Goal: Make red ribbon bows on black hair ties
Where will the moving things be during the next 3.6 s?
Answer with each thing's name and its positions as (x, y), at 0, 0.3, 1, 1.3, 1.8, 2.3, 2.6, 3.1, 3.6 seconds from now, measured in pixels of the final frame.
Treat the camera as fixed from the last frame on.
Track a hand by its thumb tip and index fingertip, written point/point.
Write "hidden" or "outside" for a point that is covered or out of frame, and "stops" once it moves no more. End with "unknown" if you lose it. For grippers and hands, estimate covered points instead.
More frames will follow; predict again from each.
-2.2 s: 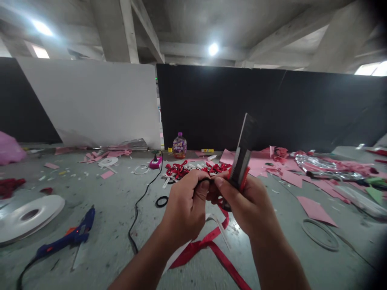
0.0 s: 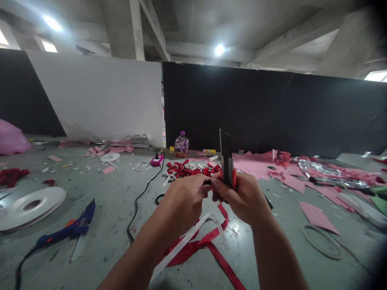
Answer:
red and black utility knife: (227, 164) (236, 161) (220, 177) (223, 174) (235, 162) (227, 168) (217, 171) (212, 173) (214, 171)
black hair tie: (207, 183) (205, 180) (208, 187) (209, 187) (209, 184) (198, 179) (182, 171) (178, 175) (177, 173)
left hand: (207, 185)/(211, 196) (207, 180)/(207, 194) (207, 190)/(198, 204) (208, 187)/(199, 201) (210, 184)/(211, 201) (210, 177)/(212, 177) (196, 167)/(198, 167) (193, 168)/(198, 169) (191, 166)/(194, 170)
right hand: (212, 180)/(209, 187) (216, 177)/(214, 188) (214, 186)/(214, 190) (212, 186)/(213, 191) (214, 180)/(214, 192) (214, 175)/(214, 176) (217, 179)/(217, 172) (214, 180)/(220, 180) (215, 179)/(222, 181)

